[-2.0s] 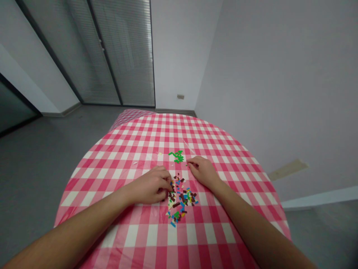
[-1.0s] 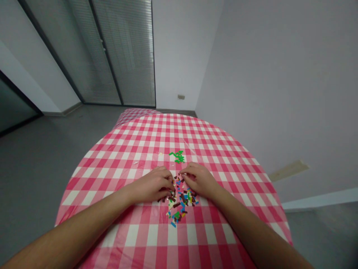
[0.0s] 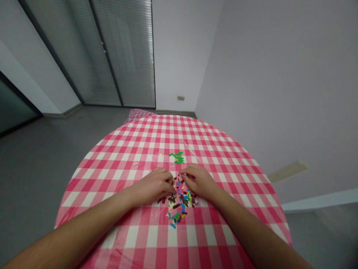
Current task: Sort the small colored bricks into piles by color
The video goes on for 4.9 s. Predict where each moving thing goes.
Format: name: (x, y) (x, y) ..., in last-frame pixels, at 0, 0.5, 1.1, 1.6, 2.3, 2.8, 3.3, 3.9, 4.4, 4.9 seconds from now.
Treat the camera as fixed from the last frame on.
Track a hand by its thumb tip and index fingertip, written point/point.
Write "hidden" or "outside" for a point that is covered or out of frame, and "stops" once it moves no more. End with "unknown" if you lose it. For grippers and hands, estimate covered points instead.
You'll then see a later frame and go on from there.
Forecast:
tiny green brick: hidden (174, 178) (192, 166) (187, 165) (184, 159) hidden hidden hidden hidden hidden
tiny green brick: hidden hidden hidden hidden hidden hidden (175, 180) (188, 165) (191, 165) (186, 163)
left hand: (174, 194)/(176, 196) (172, 175)/(173, 180) (171, 171)/(171, 179) (170, 172)/(171, 178) (172, 194)/(176, 198) (172, 201)/(174, 207) (173, 179)/(173, 181) (172, 189)/(174, 194) (170, 206)/(170, 211) (169, 206)/(167, 210)
right hand: (183, 175)/(179, 175) (178, 180)/(175, 178) (193, 169)/(191, 172) (191, 165)/(188, 166) (190, 167)/(185, 160) (188, 168)/(183, 164) (177, 182)/(176, 181) (189, 166)/(188, 167) (194, 164)/(192, 169) (193, 167)/(186, 163)

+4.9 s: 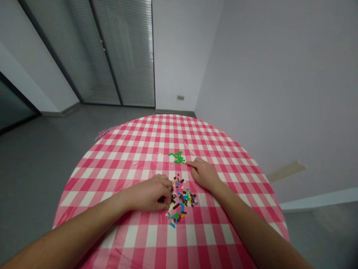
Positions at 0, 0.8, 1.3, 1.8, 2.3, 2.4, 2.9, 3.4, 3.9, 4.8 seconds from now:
tiny green brick: hidden hidden (173, 175) (172, 176) (186, 164) (186, 164) (183, 164) hidden hidden hidden
tiny green brick: hidden hidden hidden hidden hidden hidden hidden hidden (184, 194) (191, 172)
left hand: (169, 205)/(167, 209) (174, 198)/(173, 204) (173, 176)/(169, 176) (170, 178)/(170, 180) (166, 181)/(172, 183) (165, 183)/(171, 185) (165, 183)/(171, 187) stops
right hand: (192, 167)/(186, 163) (190, 168)/(185, 158) (176, 178)/(172, 177) (178, 177)/(174, 176) (190, 164)/(186, 165) (190, 164)/(187, 165) (188, 166)/(183, 163) (192, 194)/(185, 195) (192, 194)/(184, 197) (193, 174)/(191, 174)

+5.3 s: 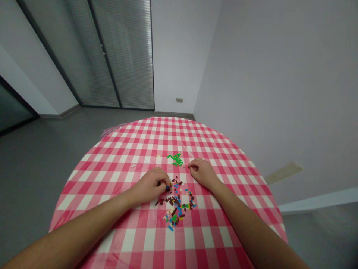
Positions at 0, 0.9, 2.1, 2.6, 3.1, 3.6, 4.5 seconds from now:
tiny green brick: hidden hidden (190, 168) (186, 167) (183, 163) hidden hidden
left hand: (163, 185)/(169, 190) (161, 185)/(168, 188) (163, 185)/(169, 190) (162, 185)/(168, 189) (160, 184)/(166, 188) (162, 183)/(167, 189) (167, 203)/(174, 208)
right hand: (192, 168)/(188, 169) (192, 171)/(184, 160) (193, 171)/(193, 173) (189, 168)/(190, 172) (188, 167)/(184, 164) (186, 204)/(182, 208) (181, 208)/(173, 212)

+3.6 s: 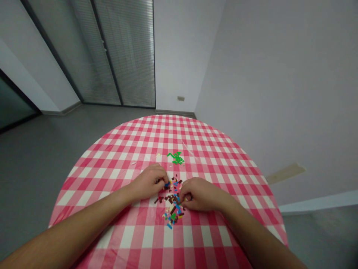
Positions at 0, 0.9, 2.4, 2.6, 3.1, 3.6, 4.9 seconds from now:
tiny green brick: hidden (175, 206) (192, 167) (189, 167) (184, 163) hidden hidden
tiny green brick: hidden hidden hidden hidden (171, 182) (171, 180) (187, 163)
left hand: (162, 181)/(167, 187) (166, 202)/(174, 207) (169, 203)/(171, 209) (171, 204)/(169, 209) (168, 183)/(169, 185) (170, 181)/(171, 177) (166, 208)/(162, 214)
right hand: (186, 203)/(181, 206) (181, 206)/(173, 210) (196, 168)/(191, 167) (195, 169)/(188, 166) (194, 170)/(185, 162) (174, 182)/(170, 181) (192, 164)/(188, 163)

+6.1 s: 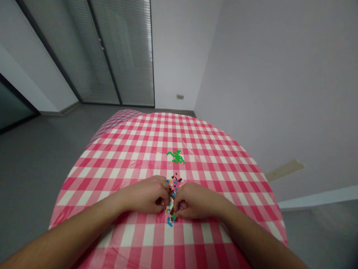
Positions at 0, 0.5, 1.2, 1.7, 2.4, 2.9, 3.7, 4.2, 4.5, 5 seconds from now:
wide green brick: (174, 217) (174, 219) (174, 216) (174, 199) (188, 163) hidden hidden hidden hidden hidden
tiny green brick: hidden hidden hidden hidden hidden hidden (187, 176) (189, 165) (191, 164) (186, 161)
left hand: (164, 204)/(166, 212) (161, 201)/(164, 208) (162, 201)/(163, 207) (158, 195)/(163, 202) (163, 189)/(168, 196) (170, 212)/(171, 217) (163, 208)/(162, 212) (165, 206)/(161, 210) (163, 205)/(162, 209) (170, 186)/(171, 189)
right hand: (179, 210)/(175, 219) (180, 217)/(171, 221) (180, 215)/(176, 221) (180, 200)/(174, 202) (191, 162)/(188, 163) (183, 185)/(179, 188) (190, 179)/(188, 180) (194, 167)/(189, 167) (194, 166)/(190, 164) (189, 162)/(187, 162)

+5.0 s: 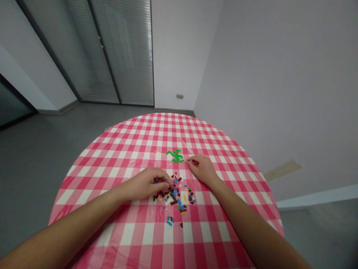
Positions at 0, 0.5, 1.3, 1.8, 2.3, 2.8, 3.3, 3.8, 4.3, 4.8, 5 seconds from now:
tiny green brick: (171, 185) (169, 180) (185, 160) hidden hidden hidden hidden hidden hidden hidden hidden
small green brick: hidden hidden hidden hidden (174, 203) (189, 160) (188, 161) (186, 160) (185, 161) hidden hidden
left hand: (169, 185)/(171, 188) (170, 180)/(168, 179) (162, 200)/(167, 206) (165, 205)/(161, 211) (164, 200)/(165, 207) (153, 175)/(153, 179) (152, 179)/(151, 184) (154, 179)/(154, 184) (155, 178)/(156, 184) stops
right hand: (189, 162)/(187, 162) (170, 182)/(170, 183) (188, 160)/(185, 160) (177, 202)/(175, 205) (179, 203)/(176, 209) (192, 162)/(188, 162) (194, 162)/(190, 162) (193, 163)/(186, 160) (191, 163)/(186, 158) (174, 158)/(170, 151) (169, 158)/(164, 156)

